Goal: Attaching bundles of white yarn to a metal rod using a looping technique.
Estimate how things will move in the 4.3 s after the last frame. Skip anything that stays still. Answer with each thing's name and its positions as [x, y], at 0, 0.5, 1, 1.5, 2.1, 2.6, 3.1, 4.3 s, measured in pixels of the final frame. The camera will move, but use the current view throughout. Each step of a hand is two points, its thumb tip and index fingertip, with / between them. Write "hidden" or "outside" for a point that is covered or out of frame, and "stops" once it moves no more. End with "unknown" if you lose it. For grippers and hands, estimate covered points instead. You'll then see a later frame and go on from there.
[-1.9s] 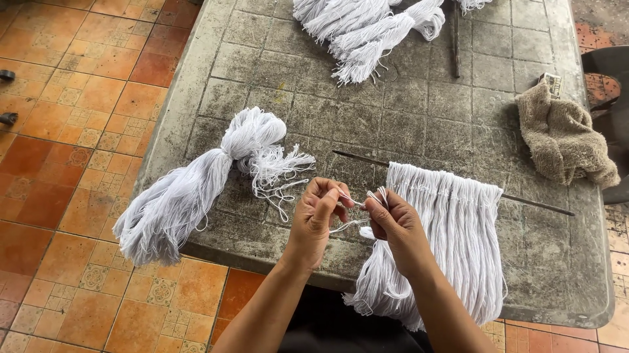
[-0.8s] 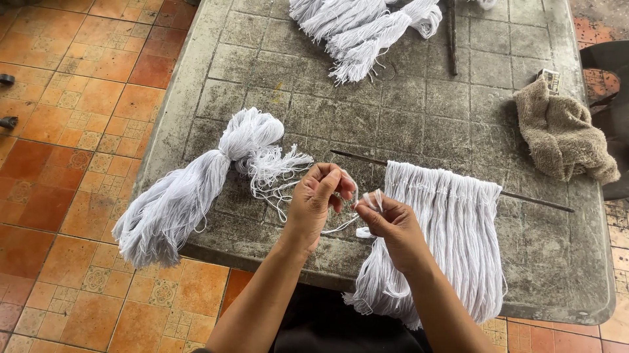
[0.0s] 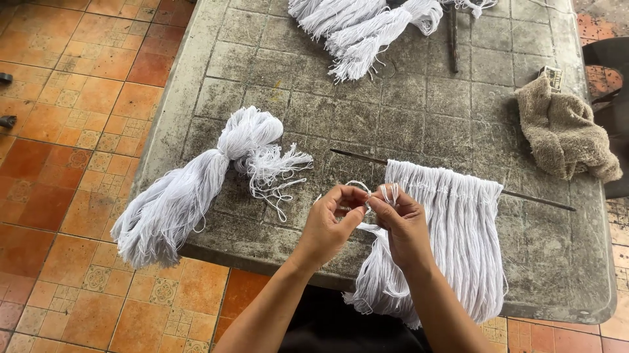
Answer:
thin bundle of white yarn: [378, 228] [365, 227] [362, 235] [367, 220] [374, 221] [382, 216] [363, 226] [361, 218]
single white string: [362, 188] [361, 196] [347, 203] [361, 203] [354, 204] [368, 201] [358, 200] [352, 200]
left hand: [365, 210]/[367, 202] [350, 192]/[355, 197] [324, 186]/[321, 206] [319, 189]/[324, 215] [330, 198]/[328, 220] [371, 209]/[373, 196] [345, 191]/[352, 186] [339, 196]/[342, 191]
right hand: [369, 198]/[372, 197] [369, 206]/[366, 206] [387, 214]/[382, 224] [414, 183]/[415, 204] [419, 183]/[416, 205] [425, 184]/[412, 203] [394, 198]/[373, 202] [379, 192]/[375, 197]

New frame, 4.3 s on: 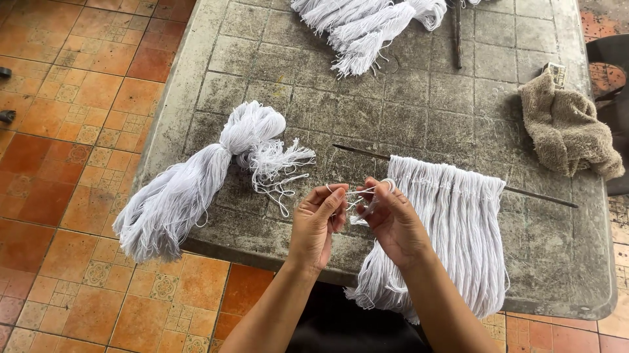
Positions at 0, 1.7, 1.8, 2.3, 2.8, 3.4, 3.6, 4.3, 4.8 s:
small tangled clump of white strings: [278, 163] [275, 165] [277, 164] [306, 166] [312, 171] [305, 174] [307, 173] [293, 175] [293, 175]
thin bundle of white yarn: [364, 214] [457, 250] [416, 255] [347, 196] [389, 253] [459, 230] [454, 249] [418, 240] [416, 236]
single white string: hidden hidden hidden hidden [354, 199] [430, 197] [402, 198] [393, 200] [366, 186]
left hand: [342, 192]/[345, 187] [274, 176]/[269, 156] [274, 179]/[263, 154] [307, 173]/[303, 165] [310, 179]/[305, 174] [299, 172]/[292, 168] [301, 173]/[293, 174] [377, 210]/[380, 205] [312, 176]/[324, 184]
right hand: [381, 188]/[377, 194] [605, 294]/[609, 288] [555, 246]/[535, 260] [320, 215]/[327, 195] [382, 213]/[384, 221] outside/[627, 216] [613, 212]/[605, 219] [421, 190]/[420, 214] [444, 181]/[433, 201]

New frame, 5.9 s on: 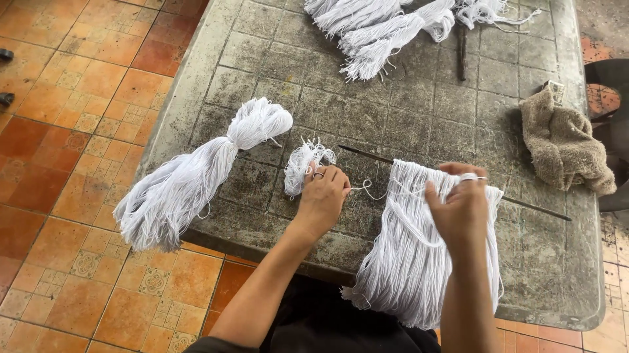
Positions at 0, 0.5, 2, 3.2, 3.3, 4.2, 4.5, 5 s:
thin bundle of white yarn: [423, 235] [414, 232] [423, 234] [414, 230] [413, 230] [391, 195] [395, 191] [423, 238]
single white string: [378, 191] [377, 181] [392, 157] [350, 186] [351, 185] [352, 210] [351, 206] [393, 160]
left hand: [347, 192]/[343, 190] [342, 186]/[349, 183] [323, 172]/[330, 184] [315, 187]/[308, 186] [317, 187]/[309, 187] [351, 189]/[344, 190] [362, 194]/[360, 186] [316, 172]/[325, 177]
right hand: [433, 192]/[442, 179] [426, 174]/[416, 196] [478, 154]/[466, 163] [410, 176]/[414, 172] [400, 175]/[437, 145] [352, 207]/[351, 200] [354, 199]/[354, 199] [468, 153]/[479, 157]

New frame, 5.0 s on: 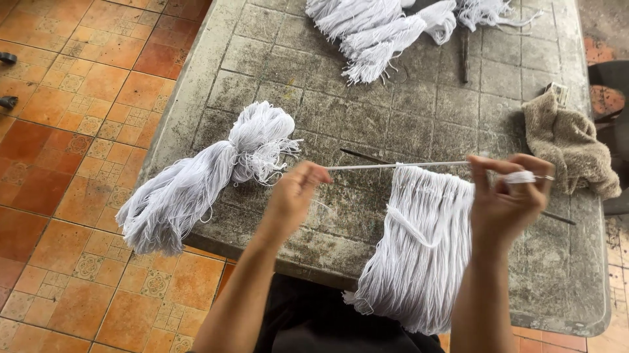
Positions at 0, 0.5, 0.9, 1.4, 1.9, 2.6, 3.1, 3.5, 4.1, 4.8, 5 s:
thin bundle of white yarn: [429, 242] [387, 184] [391, 162] [389, 186] [384, 216] [377, 227] [377, 226] [377, 224] [379, 221] [372, 220] [370, 220]
single white string: [398, 165] [363, 188] [358, 177] [359, 195] [324, 189] [375, 187] [374, 190] [364, 193] [358, 189] [351, 199] [351, 201]
left hand: [321, 176]/[330, 181] [358, 187]/[353, 197] [338, 189]/[348, 189] [364, 190]/[374, 185] [372, 192]/[373, 184] [366, 185]/[368, 185] [370, 191]/[367, 193] [355, 185]/[347, 182] [347, 178]/[343, 175] [351, 171]/[352, 164] [359, 179]/[362, 168]
right hand: [474, 157]/[486, 161] [364, 197]/[364, 193] [365, 178]/[370, 175] [349, 191]/[345, 188] [373, 183]/[378, 181] [383, 188]/[378, 189] [382, 181]/[371, 191] [378, 187]/[370, 193] [366, 191]/[368, 190] [358, 195]/[358, 182] [354, 197]/[356, 187]

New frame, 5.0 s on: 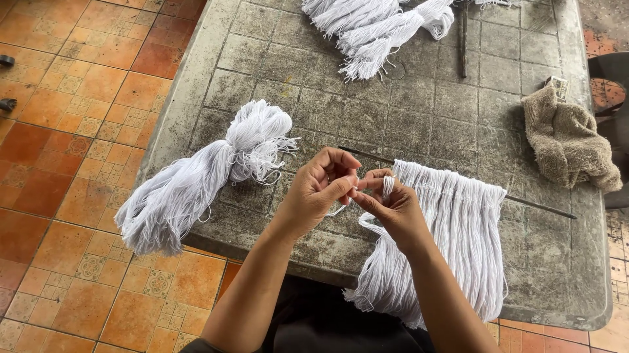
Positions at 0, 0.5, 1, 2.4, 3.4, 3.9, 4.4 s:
small tangled clump of white strings: [263, 158] [263, 158] [263, 158] [263, 158] [263, 158] [263, 158] [308, 174]
thin bundle of white yarn: [366, 220] [366, 222] [372, 216] [370, 213] [384, 206] [397, 204] [374, 214]
single white string: [346, 201] [356, 198] [367, 187] [368, 190] [370, 193] hidden hidden
left hand: [354, 179]/[356, 168] [348, 175]/[350, 169] [364, 191]/[364, 192] [367, 193]/[370, 202] [350, 194]/[335, 179] [341, 190]/[344, 206] [310, 189]/[297, 154]
right hand: [349, 197]/[352, 187] [375, 184]/[370, 187] [368, 187]/[368, 182] [384, 180]/[378, 186] [436, 163]/[401, 156] [527, 181]/[521, 201] [390, 179]/[377, 184]

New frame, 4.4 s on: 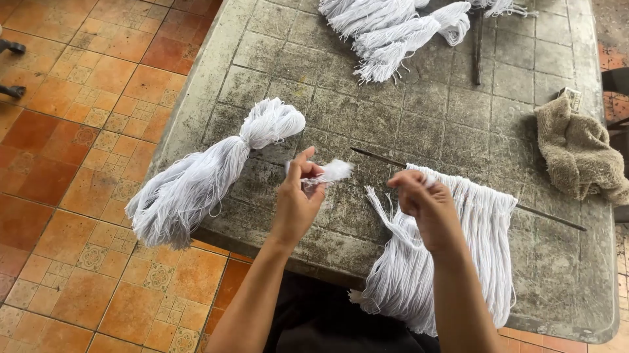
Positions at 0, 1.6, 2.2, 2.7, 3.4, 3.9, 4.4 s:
small tangled clump of white strings: [324, 173] [336, 171] [349, 182] [322, 174] [304, 162] stops
thin bundle of white yarn: [388, 216] [466, 184] [454, 226] [447, 240] [451, 250] [442, 249] [452, 235]
single white string: hidden [372, 209] [409, 186] [403, 187] [395, 187] [370, 199] [339, 210]
left hand: [324, 188]/[314, 153] [330, 173]/[332, 155] [334, 183]/[339, 172] [305, 171]/[308, 140] [337, 203]/[339, 186] [328, 221]/[319, 217] [300, 209]/[297, 208]
right hand: [406, 182]/[392, 186] [436, 201]/[449, 217] [487, 190]/[489, 211] [481, 242]/[480, 241] [481, 173]/[482, 173] [448, 177]/[468, 172] [360, 212]/[367, 213]

